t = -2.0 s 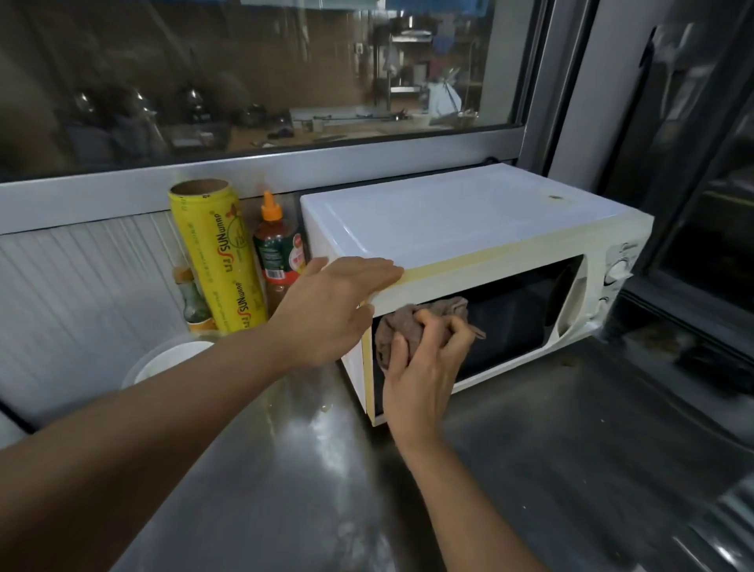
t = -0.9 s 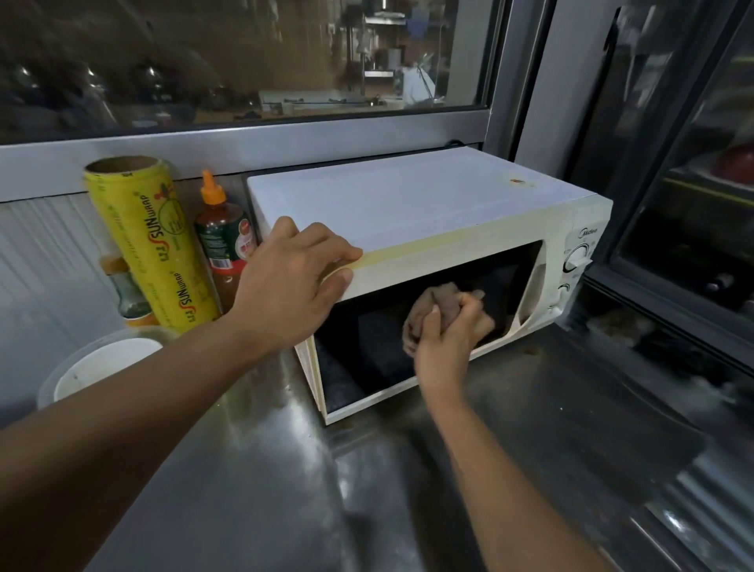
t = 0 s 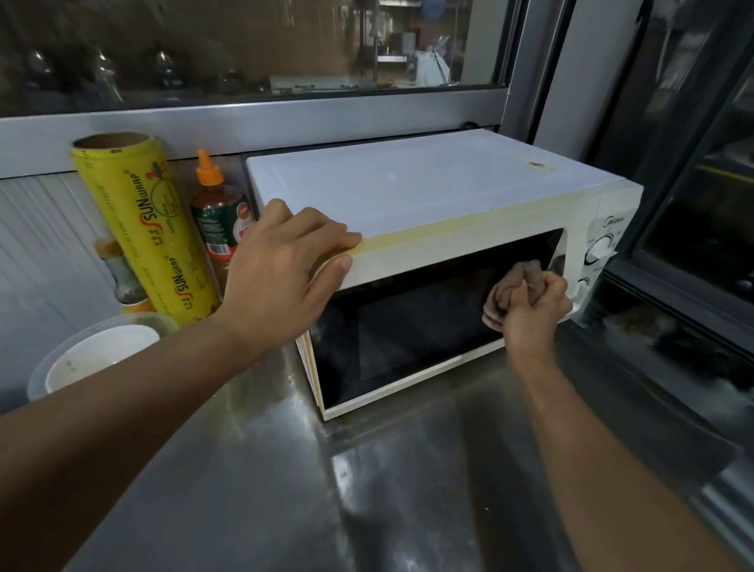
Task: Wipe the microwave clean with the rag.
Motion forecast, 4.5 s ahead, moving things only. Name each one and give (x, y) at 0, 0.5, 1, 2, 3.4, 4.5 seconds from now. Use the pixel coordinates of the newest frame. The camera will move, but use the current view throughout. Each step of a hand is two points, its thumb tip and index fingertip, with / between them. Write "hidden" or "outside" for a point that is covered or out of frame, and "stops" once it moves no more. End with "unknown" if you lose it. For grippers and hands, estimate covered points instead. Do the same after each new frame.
brown cloth rag: (515, 294) (362, 354) (514, 309) (488, 340) (356, 430) (649, 440)
left hand: (348, 247)/(356, 233) (331, 272)/(345, 235) (337, 266)/(348, 235) (331, 265)/(346, 235) (335, 289)/(342, 221) (483, 383)/(494, 304)
right hand: (524, 288)/(532, 275) (350, 372)/(364, 341) (518, 306)/(511, 301) (487, 339)/(498, 330) (367, 427)/(356, 418) (655, 423)/(645, 410)

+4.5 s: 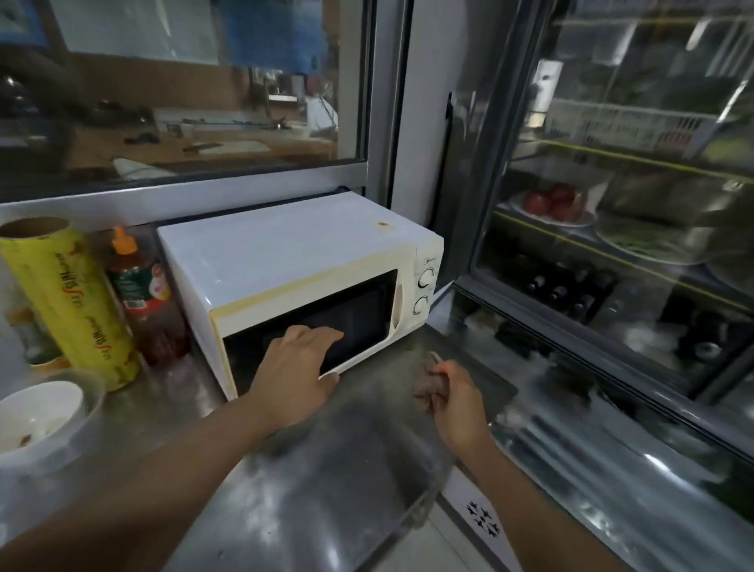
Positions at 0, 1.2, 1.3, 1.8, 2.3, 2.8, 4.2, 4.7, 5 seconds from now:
brown cloth rag: (434, 387) (419, 348) (417, 349) (394, 364) (287, 427) (139, 470) (124, 271) (191, 281) (178, 274)
left hand: (338, 370)/(343, 325) (374, 358)/(381, 331) (369, 360)/(375, 333) (332, 364)/(335, 326) (108, 519)/(130, 443) outside outside/(22, 254) (114, 261)/(162, 225) (117, 271)/(180, 238)
right hand: (435, 377)/(432, 372) (422, 352)/(412, 340) (416, 353)/(406, 344) (402, 362)/(392, 372) (298, 415)/(279, 411) (164, 448)/(144, 488) (127, 298)/(118, 268) (200, 327)/(178, 287) (170, 308)/(177, 278)

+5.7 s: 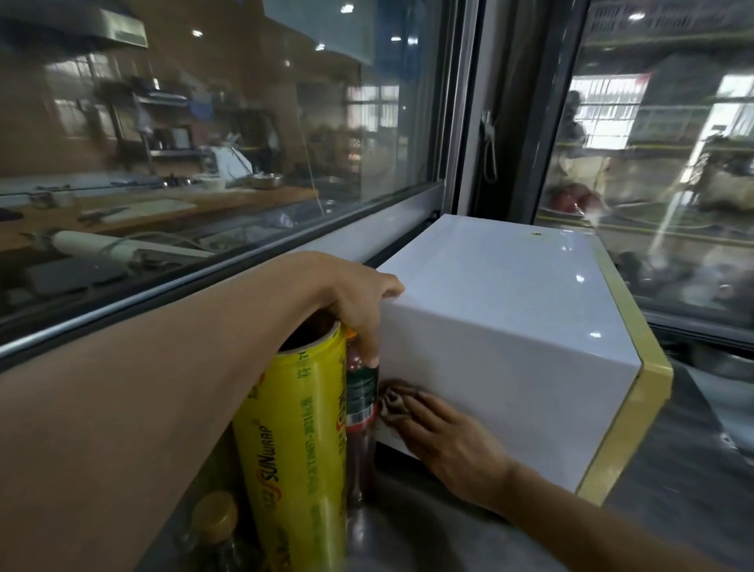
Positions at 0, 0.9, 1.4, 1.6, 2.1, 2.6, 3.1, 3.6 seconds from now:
brown cloth rag: (398, 403) (496, 336) (542, 363) (523, 427) (606, 422) (584, 407) (499, 393) (454, 384)
left hand: (367, 363)/(402, 288) (407, 377)/(441, 297) (398, 407)/(458, 299) (398, 408)/(459, 300) (400, 408)/(462, 299) (409, 411)/(458, 297) (387, 400)/(457, 299) (424, 409)/(452, 294)
right hand: (416, 445)/(403, 422) (528, 388)/(488, 335) (581, 420)/(531, 364) (570, 491)/(522, 441) (620, 474)/(584, 421) (587, 464)/(558, 405) (513, 452)/(484, 399) (477, 446)/(446, 401)

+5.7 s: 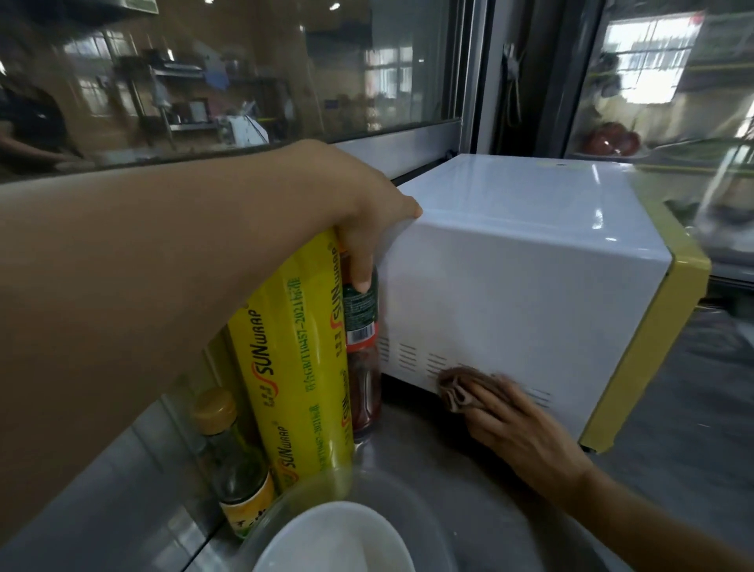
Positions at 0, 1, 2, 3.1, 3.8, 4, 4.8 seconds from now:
brown cloth rag: (463, 388) (547, 423) (602, 426) (633, 310) (481, 314) (424, 314) (494, 436)
left hand: (363, 287)/(410, 213) (421, 315)/(452, 204) (490, 327)/(524, 208) (438, 285)/(469, 177) (388, 321)/(418, 221) (374, 321)/(402, 260) (393, 416)/(418, 341)
right hand: (522, 455)/(475, 416) (623, 495)/(562, 451) (596, 426)/(611, 410) (662, 335)/(669, 290) (516, 311)/(492, 283) (441, 326)/(423, 299) (513, 430)/(496, 418)

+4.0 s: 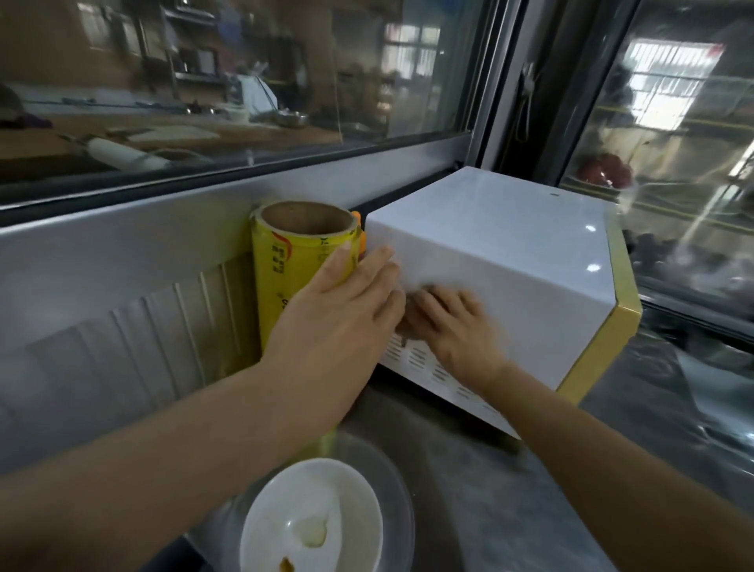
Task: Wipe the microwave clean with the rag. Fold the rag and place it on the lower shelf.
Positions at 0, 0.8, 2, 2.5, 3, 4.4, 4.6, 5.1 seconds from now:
brown cloth rag: (415, 315) (459, 424) hidden hidden hidden outside outside outside
left hand: (381, 324)/(407, 275) (382, 396)/(409, 339) unknown
right hand: (427, 327)/(415, 302) (473, 420)/(461, 408) unknown

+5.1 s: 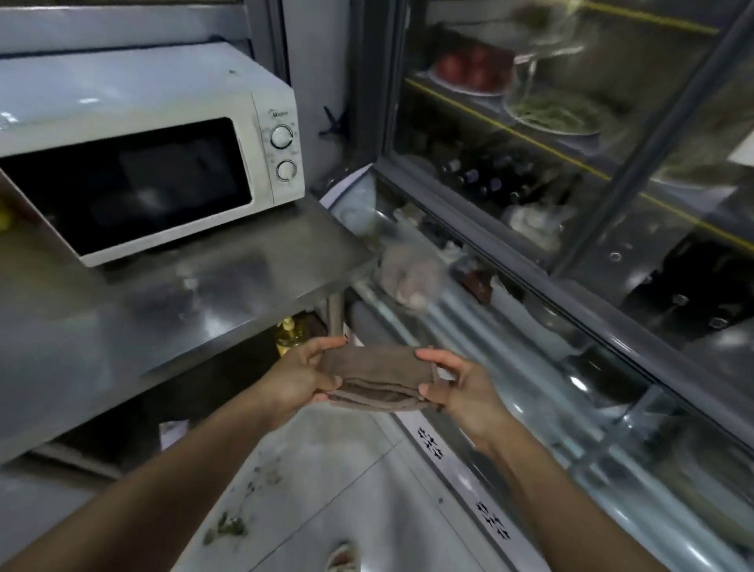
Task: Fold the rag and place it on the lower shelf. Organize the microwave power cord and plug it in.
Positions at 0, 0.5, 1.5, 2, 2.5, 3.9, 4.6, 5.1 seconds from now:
brown cloth rag: (377, 377) (359, 331) (318, 384) (305, 381) (307, 378) (307, 378) hidden hidden
left hand: (339, 384)/(351, 342) (334, 359)/(334, 323) (304, 400)/(296, 382) (296, 390)/(286, 377) (298, 401)/(284, 386) (331, 284)/(310, 251) (335, 169)/(308, 127) (291, 106)/(268, 64)
right hand: (417, 393)/(412, 356) (390, 348)/(377, 314) (333, 384)/(322, 370) (318, 376)/(308, 362) (317, 390)/(314, 366) (364, 278)/(360, 232) (385, 169)/(381, 119) (335, 116)/(344, 77)

